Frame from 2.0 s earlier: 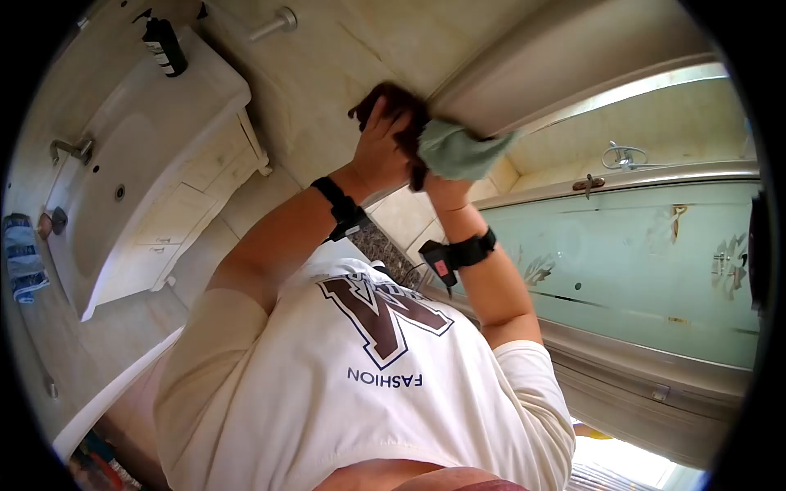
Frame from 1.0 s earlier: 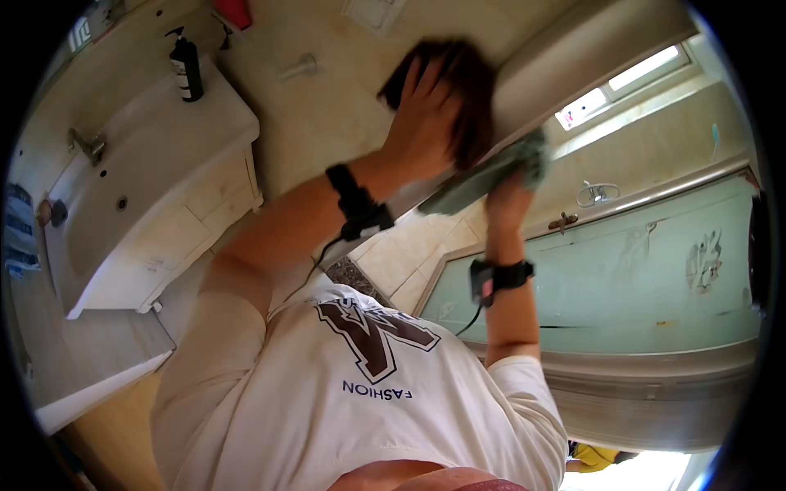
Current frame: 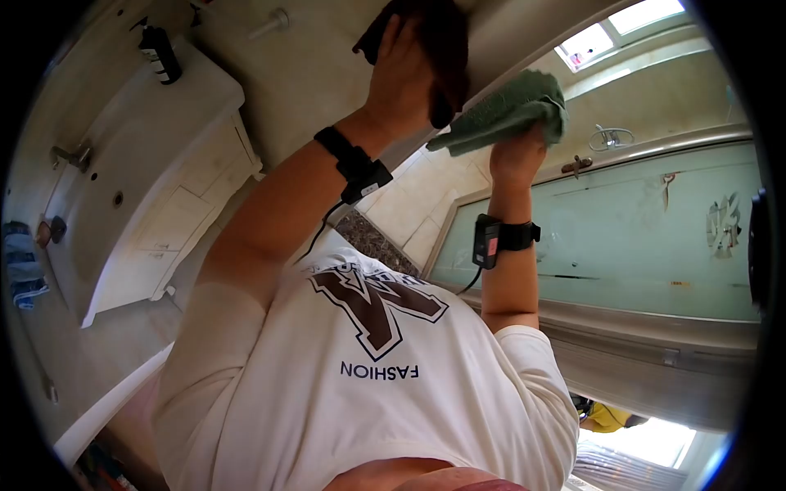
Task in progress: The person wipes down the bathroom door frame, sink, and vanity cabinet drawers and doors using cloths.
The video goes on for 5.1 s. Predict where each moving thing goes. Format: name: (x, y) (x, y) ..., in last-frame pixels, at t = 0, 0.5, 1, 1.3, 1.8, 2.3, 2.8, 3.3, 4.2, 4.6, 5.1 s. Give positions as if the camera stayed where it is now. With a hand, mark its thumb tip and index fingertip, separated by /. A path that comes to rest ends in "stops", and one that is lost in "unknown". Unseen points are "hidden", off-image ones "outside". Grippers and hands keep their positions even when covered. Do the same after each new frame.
dark brown cloth: (437, 43) (441, 57) (435, 48) (429, 42) (431, 43) (432, 45) hidden (375, 84) outside (374, 6) (321, 47)
green cloth: (510, 110) (535, 161) (482, 182) outside (525, 82) hidden (544, 42) (515, 42) (518, 79) (515, 77) (521, 80)
left hand: (460, 75)/(455, 25) (466, 75)/(462, 21) (464, 82)/(462, 34) (459, 79)/(456, 31) (455, 81)/(457, 41) (452, 85)/(453, 52) unknown
right hand: (536, 114)/(522, 98) (562, 176)/(548, 148) (467, 146)/(475, 127) unknown

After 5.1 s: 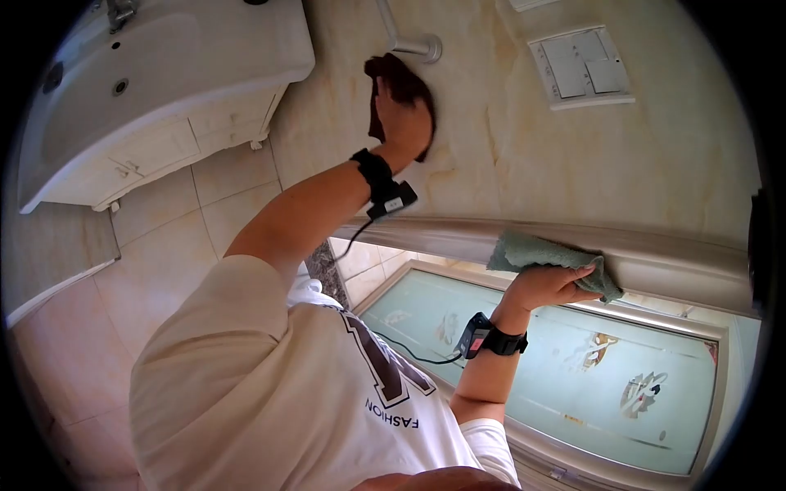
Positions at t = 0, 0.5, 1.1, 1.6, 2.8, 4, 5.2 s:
dark brown cloth: (400, 93) (365, 100) (351, 123) (341, 91) (392, 186) (151, 105) (115, 112)
green cloth: (553, 258) (552, 260) (551, 264) (550, 268) (532, 260) (271, 118) (296, 53)
left hand: (422, 107)/(404, 80) (373, 102)/(358, 91) (365, 126)/(340, 120) (346, 126)/(342, 103) (396, 212)/(401, 200) (158, 116)/(164, 87) (124, 127)/(126, 97)
right hand: (594, 266)/(603, 284) (600, 274)/(611, 280) (601, 279)/(612, 284) (600, 280)/(609, 284) (573, 256)/(599, 251) (299, 102)/(301, 102) (287, 57)/(300, 34)

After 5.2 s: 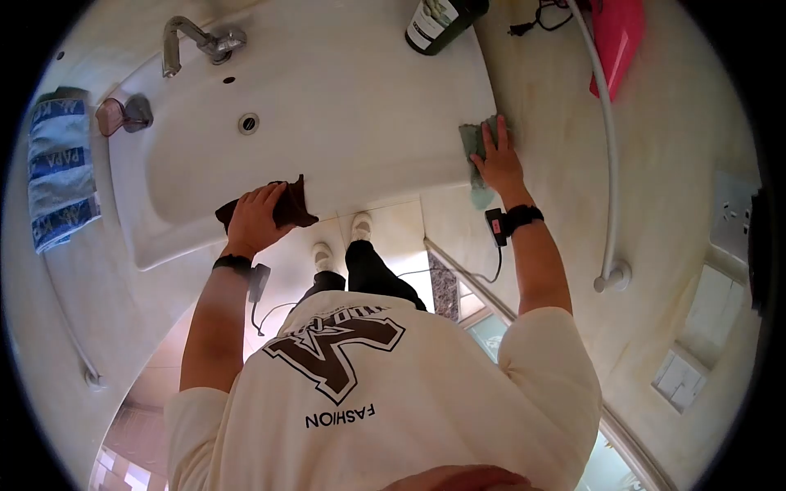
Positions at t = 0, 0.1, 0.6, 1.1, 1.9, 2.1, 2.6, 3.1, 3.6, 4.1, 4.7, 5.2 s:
dark brown cloth: (273, 204) (273, 204) (265, 202) (269, 206) (264, 208) (213, 225) (225, 221) (162, 245) (189, 236) (210, 229) (182, 231) (244, 212)
green cloth: (484, 150) (481, 137) (460, 70) (463, 91) (338, 182) (413, 162) (331, 179) (279, 199) (284, 192) (283, 193) (290, 195) (332, 188)
left hand: (291, 223)/(283, 184) (289, 223)/(281, 185) (286, 217)/(278, 180) (286, 223)/(277, 182) (284, 219)/(271, 185) (226, 237)/(215, 208) (244, 224)/(233, 200) (178, 251)/(160, 233) (208, 244)/(194, 225) (234, 236)/(223, 221) (200, 240)/(188, 217) (254, 225)/(254, 191)
right hand: (474, 153)/(488, 123) (471, 142)/(482, 110) (448, 72)/(453, 43) (456, 103)/(458, 76) (324, 207)/(307, 180) (401, 185)/(389, 153) (314, 203)/(285, 182) (268, 220)/(247, 192) (269, 216)/(246, 190) (266, 216)/(244, 191) (267, 215)/(247, 190) (329, 208)/(327, 190)

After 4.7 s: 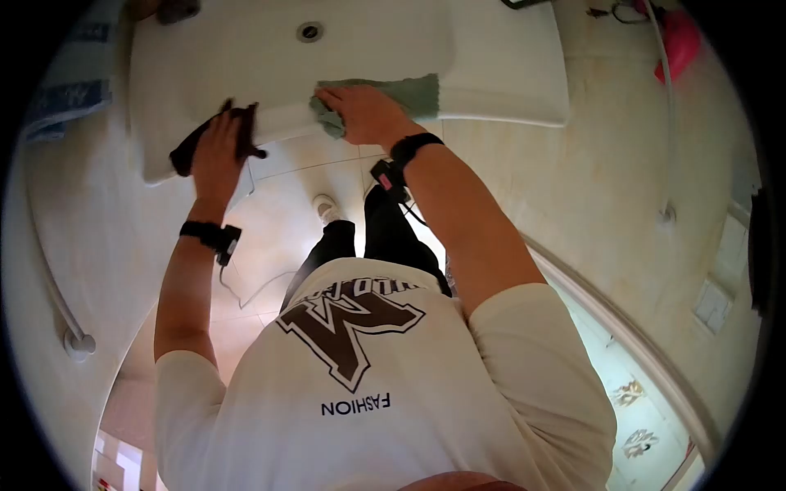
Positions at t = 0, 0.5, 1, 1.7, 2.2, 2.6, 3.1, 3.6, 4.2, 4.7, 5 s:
dark brown cloth: (221, 135) (318, 112) (318, 111) (317, 110) (350, 107) (373, 107) (154, 163) (144, 104) (141, 66) (144, 147) (224, 164)
green cloth: (376, 103) (425, 104) (518, 102) (535, 101) (465, 88) (464, 86) (419, 94) (368, 101) (374, 100) (376, 106) (387, 105)
left hand: (242, 149)/(235, 116) (326, 130)/(337, 90) unknown
right hand: (341, 123)/(321, 91) (415, 125)/(423, 104) (492, 124)/(502, 100) (530, 127)/(532, 104) (437, 120)/(431, 84) (440, 119)/(430, 82) (398, 126)/(388, 82) (347, 135)/(338, 92) (351, 134)/(343, 91) (346, 134)/(344, 92) (381, 124)/(378, 91)

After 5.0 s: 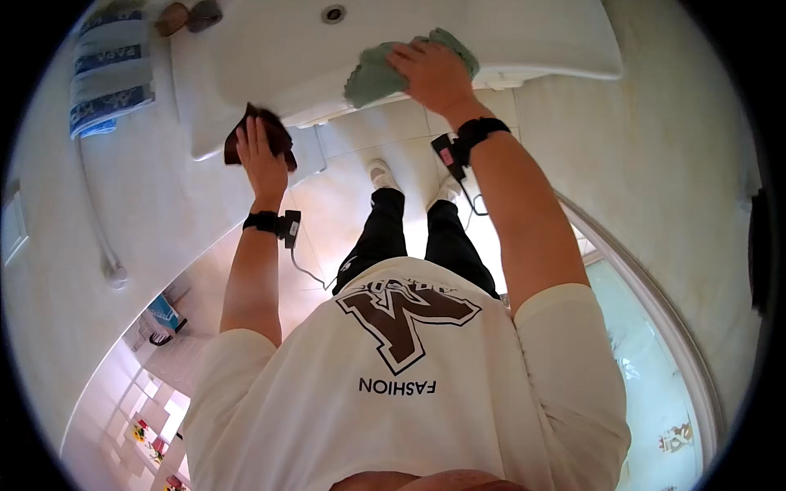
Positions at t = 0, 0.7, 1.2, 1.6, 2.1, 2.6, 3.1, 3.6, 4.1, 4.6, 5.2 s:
dark brown cloth: (260, 135) (377, 75) (372, 75) (367, 72) (371, 75) (373, 74) (370, 74) (373, 72) (353, 71) (264, 104) (321, 85)
green cloth: (408, 66) (472, 58) (583, 58) (438, 56) (571, 54) (579, 51) (467, 54) (532, 46) (438, 45) (428, 46) (421, 51)
left hand: (277, 148)/(259, 119) (389, 90)/(391, 49) (381, 89)/(384, 49) (383, 87)/(383, 48) (381, 86)/(382, 49) (382, 88)/(382, 48) (381, 87)/(382, 49) (383, 81)/(382, 44) (379, 81)/(380, 48) (276, 105)/(273, 87) (345, 86)/(344, 72)
right hand: (406, 85)/(395, 53) (452, 91)/(434, 66) (580, 86)/(583, 57) (405, 90)/(396, 61) (549, 73)/(563, 50) (564, 77)/(571, 55) (459, 84)/(445, 60) (509, 74)/(504, 41) (401, 59)/(397, 55) (415, 68)/(404, 42) (413, 73)/(404, 49)

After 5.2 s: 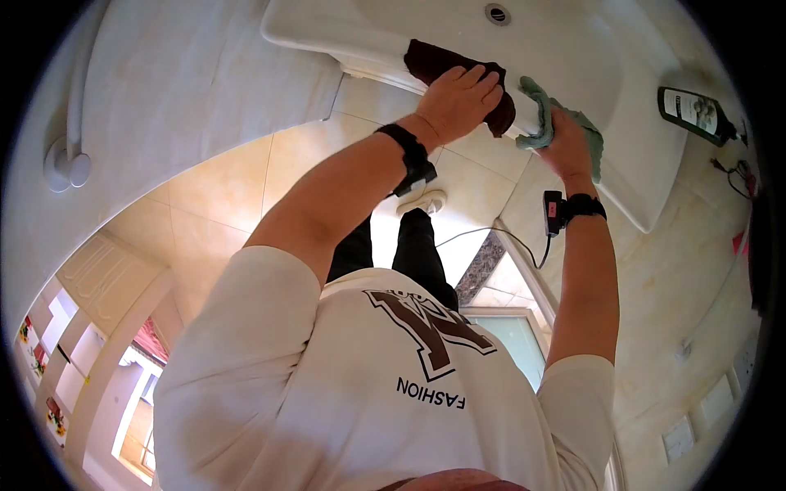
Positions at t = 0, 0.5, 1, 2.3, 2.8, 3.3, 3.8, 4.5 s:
dark brown cloth: (462, 79) (298, 35) (341, 47) (330, 67) (318, 67) (347, 60) (362, 39) (346, 46)
green cloth: (558, 123) (555, 123) (552, 122) (545, 120) (541, 116) (546, 118) (575, 122) (571, 171)
left hand: (485, 101)/(497, 89) (306, 39)/(260, 30) (372, 38)/(350, 24) (353, 30)/(369, 22) (334, 34)/(352, 24) (316, 48)/(335, 32) (355, 36)/(361, 23) (355, 45)/(347, 34)
right hand: (535, 133)/(543, 108) (535, 134)/(544, 107) (536, 132)/(540, 105) (526, 137)/(535, 104) (526, 132)/(534, 100) (531, 128)/(542, 99) (569, 120)/(587, 119) (582, 154)/(620, 161)

